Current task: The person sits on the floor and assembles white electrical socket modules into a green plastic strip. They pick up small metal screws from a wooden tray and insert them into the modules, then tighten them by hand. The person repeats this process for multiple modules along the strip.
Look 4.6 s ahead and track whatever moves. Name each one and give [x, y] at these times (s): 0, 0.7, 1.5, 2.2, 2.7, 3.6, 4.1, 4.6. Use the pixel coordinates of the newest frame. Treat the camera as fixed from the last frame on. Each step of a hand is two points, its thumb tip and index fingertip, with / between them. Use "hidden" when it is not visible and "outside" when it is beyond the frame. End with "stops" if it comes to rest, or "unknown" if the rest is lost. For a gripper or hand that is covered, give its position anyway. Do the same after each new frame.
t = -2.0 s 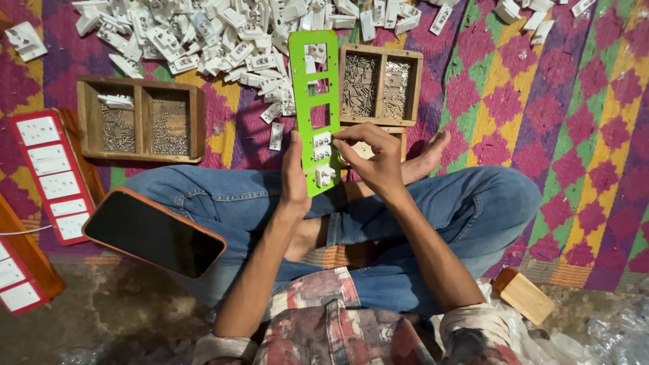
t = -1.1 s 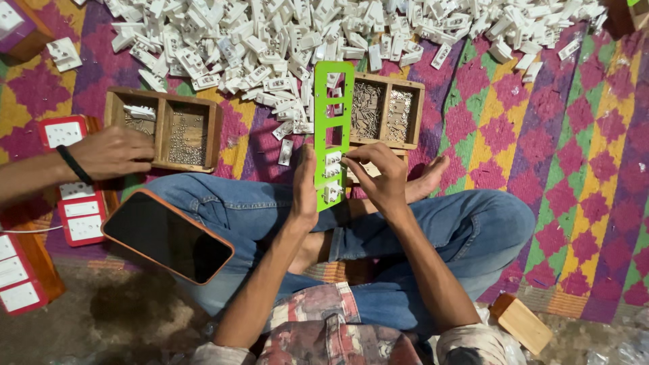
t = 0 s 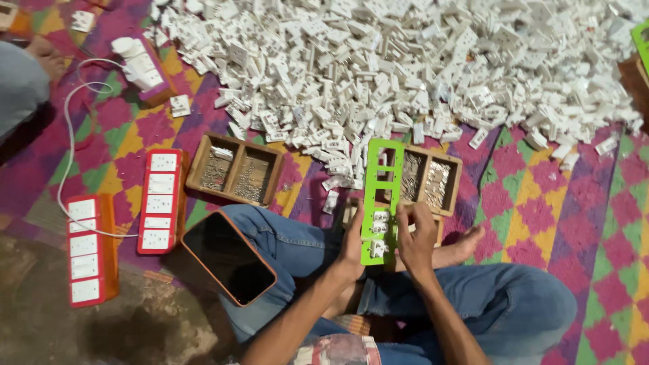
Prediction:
green plastic strip: [382, 201] [364, 203] [371, 201] [369, 188] [380, 180] [407, 196] [409, 194] [422, 230]
left hand: [359, 208]/[386, 212] [342, 207]/[373, 207] [347, 206]/[378, 206] [347, 197]/[377, 197] [358, 193]/[387, 193] [394, 219]/[377, 200] [394, 218]/[372, 201] [409, 272]/[391, 227]
right hand: [399, 206]/[405, 216] [377, 227]/[382, 221] [382, 225]/[384, 219] [384, 217]/[387, 204] [397, 213]/[403, 201] [413, 211]/[413, 200] [412, 211]/[413, 199] [423, 204]/[414, 200]

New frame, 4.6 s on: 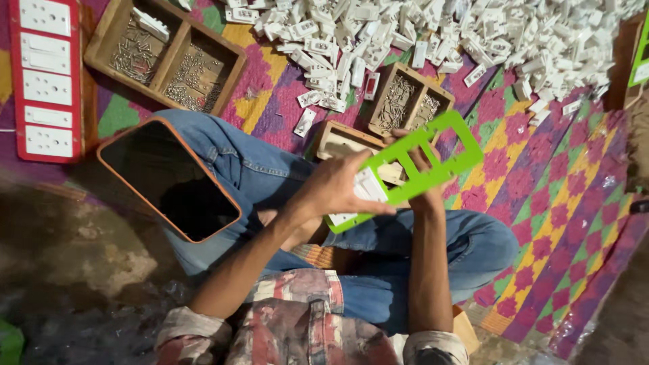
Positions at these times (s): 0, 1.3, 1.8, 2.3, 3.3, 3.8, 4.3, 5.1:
green plastic strip: [404, 171] [390, 164] [388, 153] [390, 150] [386, 170] [382, 167] [376, 164] [377, 163]
narrow white switch module: hidden [462, 94] [416, 152] [383, 158] hidden hidden hidden hidden
square white socket module: hidden hidden hidden hidden hidden [396, 27] [435, 22] [376, 167]
left hand: [390, 215]/[372, 163] [383, 203]/[364, 147] [386, 185]/[365, 141] [379, 181]/[365, 142] [375, 199]/[360, 159] [373, 197]/[358, 152] [372, 190]/[351, 156] [373, 189]/[361, 148]
right hand: [407, 143]/[396, 136] [468, 109]/[469, 107] [430, 166]/[425, 163] [397, 169]/[393, 167] [390, 54]/[387, 28] [393, 39]/[402, 12] [431, 39]/[437, 33] [388, 169]/[396, 161]

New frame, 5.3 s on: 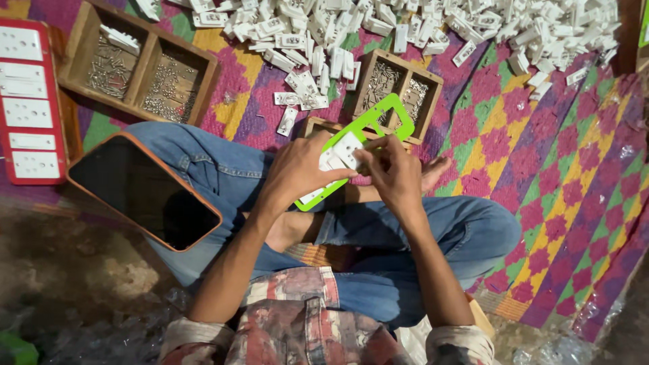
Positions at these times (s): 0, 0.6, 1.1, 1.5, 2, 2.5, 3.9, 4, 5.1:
green plastic strip: [352, 151] [357, 168] [361, 172] [359, 173] [362, 170] [361, 170] [374, 155] [376, 148] [311, 77]
square white socket module: [350, 150] [355, 166] [360, 170] [359, 171] [361, 168] [360, 169] [377, 157] [377, 150] [315, 80]
left hand: [353, 175]/[333, 143] [354, 182]/[336, 160] [358, 185]/[342, 161] [359, 185]/[347, 156] [360, 183]/[348, 154] [358, 185]/[349, 151] [358, 184]/[374, 143] [367, 178]/[372, 133] [301, 106]/[327, 80]
right hand: [360, 152]/[372, 148] [434, 86]/[438, 84] [384, 86]/[384, 79] [414, 84]/[417, 81] [381, 163]/[384, 155] [372, 169]/[367, 158] [418, 124]/[428, 111] [447, 115]/[445, 98] [404, 91]/[405, 87]

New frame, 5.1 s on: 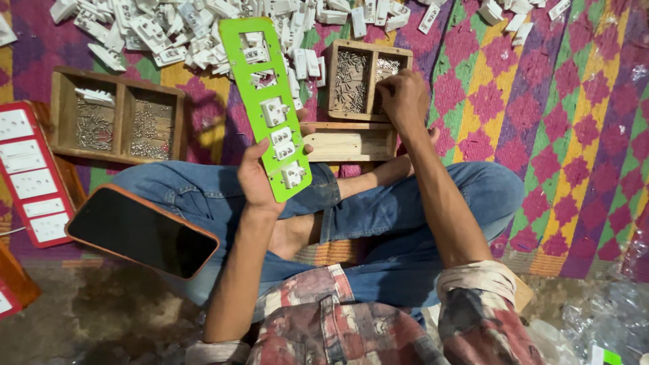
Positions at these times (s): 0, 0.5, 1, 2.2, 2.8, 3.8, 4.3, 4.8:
green plastic strip: [269, 109] [280, 116] [306, 122] [307, 127] [308, 126] [304, 126] stops
square white socket module: [274, 112] [284, 117] [307, 125] [308, 129] [310, 130] [305, 130] stops
left hand: [264, 140]/[288, 106] [261, 134]/[292, 115] [285, 138]/[315, 135] [279, 140]/[312, 131] [283, 144]/[313, 133] [274, 144]/[316, 136] [270, 141]/[310, 130] [269, 142]/[312, 131]
right hand: [382, 87]/[382, 83] [382, 80]/[386, 82] [327, 130]/[326, 120] [328, 133]/[328, 122] [328, 132]/[330, 122] [320, 148]/[328, 135] [322, 149]/[324, 126] [320, 145]/[328, 135]

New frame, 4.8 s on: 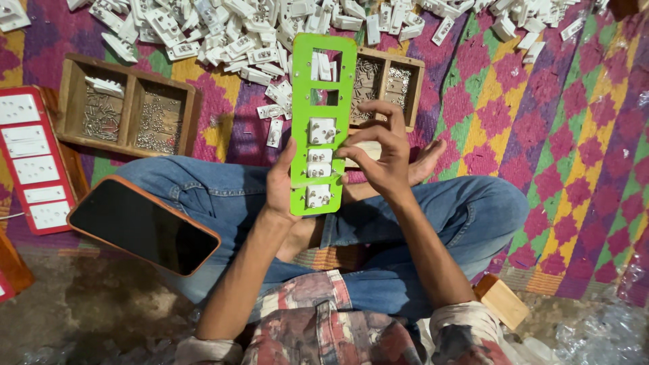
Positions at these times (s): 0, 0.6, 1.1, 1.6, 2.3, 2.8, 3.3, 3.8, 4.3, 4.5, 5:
green plastic strip: [321, 125] [322, 126] [329, 128] [325, 130] [327, 128] [337, 117] [332, 126] [334, 128] [327, 126] [320, 124] [313, 126]
square white socket module: [322, 131] [323, 133] [327, 134] [325, 133] [330, 129] [336, 120] [333, 130] [335, 130] [328, 130] [321, 132] [314, 133]
left hand: [289, 140]/[332, 134] [289, 140]/[332, 134] [294, 142]/[335, 136] [292, 139]/[333, 138] [294, 135]/[336, 135] [317, 150]/[309, 112] [300, 134]/[316, 130] [299, 137]/[318, 130] [313, 140]/[322, 123] [319, 143]/[316, 123] [318, 137]/[308, 119]
right hand: [340, 149]/[349, 140] [339, 151]/[347, 141] [341, 152]/[348, 131] [342, 148]/[344, 130] [348, 139]/[348, 130] [349, 140]/[343, 122] [348, 147]/[339, 131] [349, 148]/[338, 130] [340, 151]/[334, 132] [334, 152]/[330, 133] [387, 95]/[387, 85]

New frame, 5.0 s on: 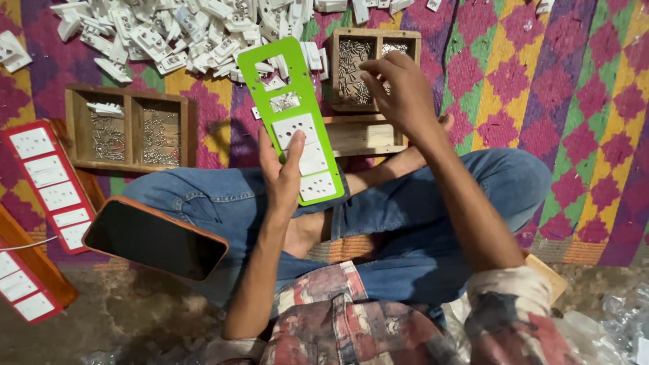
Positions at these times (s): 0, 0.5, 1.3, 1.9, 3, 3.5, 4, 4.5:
green plastic strip: [293, 126] [296, 127] [297, 129] [306, 132] [335, 139] [373, 202] [290, 117] [271, 118]
square white socket module: [295, 132] [299, 137] [299, 136] [306, 140] [334, 137] [366, 201] [295, 133] [279, 131]
left hand: [299, 135]/[287, 119] [305, 139]/[291, 127] [304, 137]/[291, 130] [313, 140]/[297, 134] [356, 198]/[340, 133] [371, 234]/[368, 186] [282, 163]/[293, 137] [247, 130]/[292, 119]
right hand: [366, 79]/[364, 69] [353, 84]/[351, 79] [344, 119]/[349, 106] [329, 138]/[343, 129] [359, 133]/[353, 135] [381, 179]/[375, 180] [396, 88]/[396, 82] [382, 72]/[383, 70]

